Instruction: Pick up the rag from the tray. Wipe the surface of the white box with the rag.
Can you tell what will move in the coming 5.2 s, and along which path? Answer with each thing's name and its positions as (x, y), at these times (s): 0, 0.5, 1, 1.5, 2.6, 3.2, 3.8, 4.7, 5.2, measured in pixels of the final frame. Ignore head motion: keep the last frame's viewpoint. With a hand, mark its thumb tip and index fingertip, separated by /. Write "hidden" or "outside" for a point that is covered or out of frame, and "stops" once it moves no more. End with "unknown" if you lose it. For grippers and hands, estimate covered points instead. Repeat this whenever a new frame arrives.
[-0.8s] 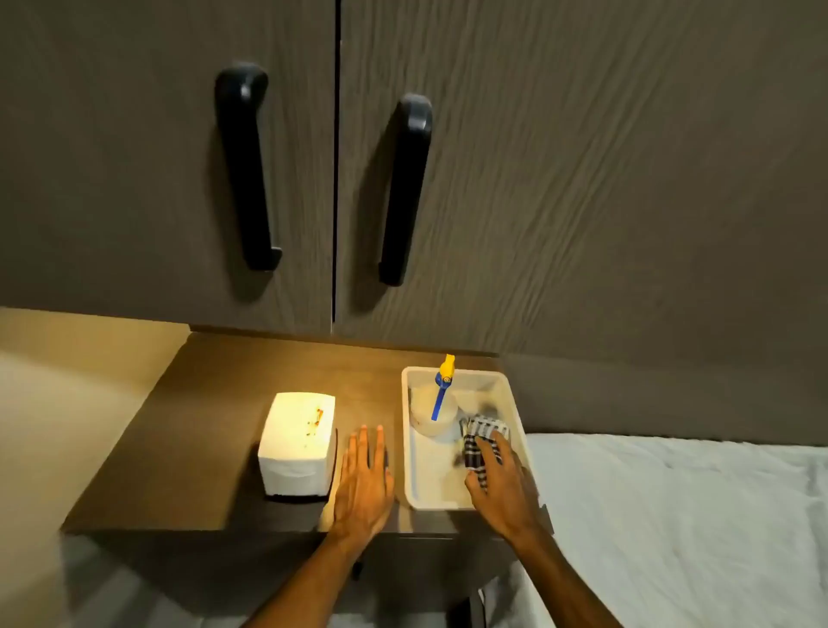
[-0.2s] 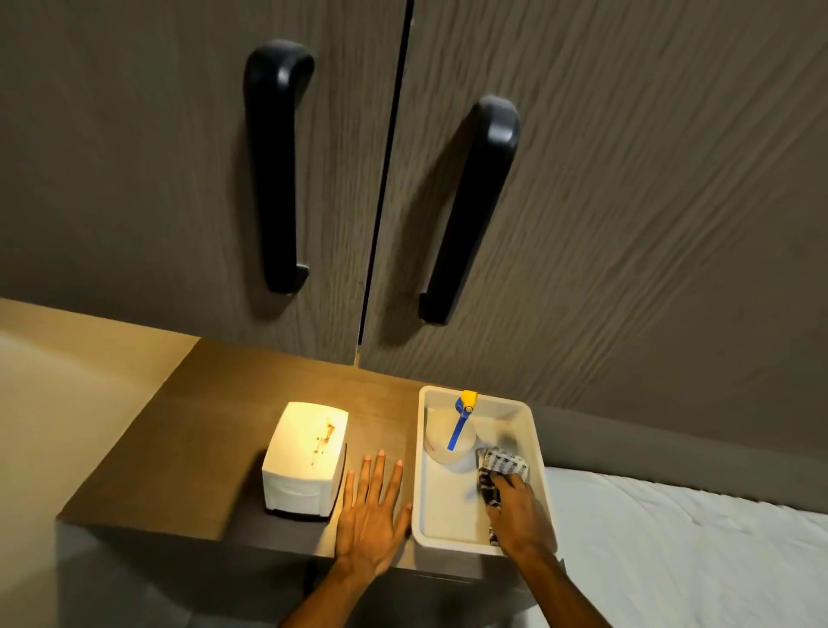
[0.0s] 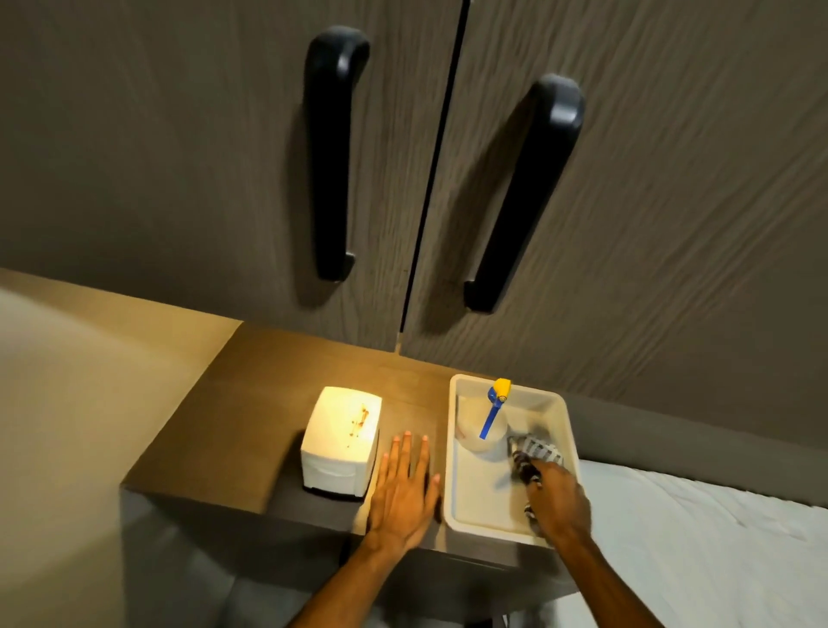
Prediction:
black and white checkered rag: (533, 464) (448, 454) (357, 398) (355, 408) (362, 409) (359, 402) (364, 392) (358, 400) (360, 403)
left hand: (437, 475)/(422, 440) (340, 412)/(339, 382) (325, 412)/(332, 382) (327, 411)/(332, 381) (328, 416)/(331, 383) (326, 416)/(332, 383) (331, 412)/(334, 382) (325, 410)/(334, 378) (330, 416)/(337, 385)
right hand: (526, 468)/(531, 468) (432, 482)/(460, 449) (331, 431)/(344, 398) (315, 442)/(343, 407) (322, 456)/(344, 410) (321, 435)/(339, 395) (350, 403)/(358, 373) (323, 436)/(343, 394) (321, 431)/(345, 394)

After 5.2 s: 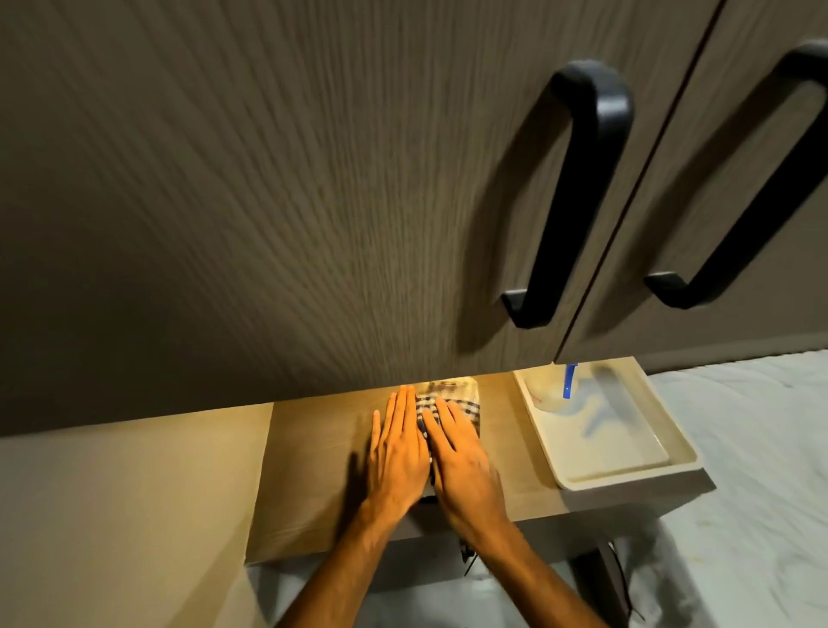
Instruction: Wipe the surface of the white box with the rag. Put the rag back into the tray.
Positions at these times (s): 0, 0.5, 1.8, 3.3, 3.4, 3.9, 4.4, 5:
black and white checkered rag: (448, 410) (502, 410) (475, 404) (468, 395) (478, 408) (471, 401) (474, 397) (645, 408)
left hand: (420, 432)/(410, 400) (431, 414)/(416, 387) (453, 401)/(434, 386) (451, 400)/(432, 380) (449, 399)/(431, 380) (453, 400)/(432, 381) (454, 398)/(434, 380) (542, 431)/(551, 395)
right hand: (421, 450)/(429, 408) (520, 409)/(513, 400) (489, 416)/(476, 406) (484, 399)/(465, 395) (487, 421)/(473, 415) (484, 408)/(468, 403) (478, 404)/(469, 398) (660, 416)/(645, 399)

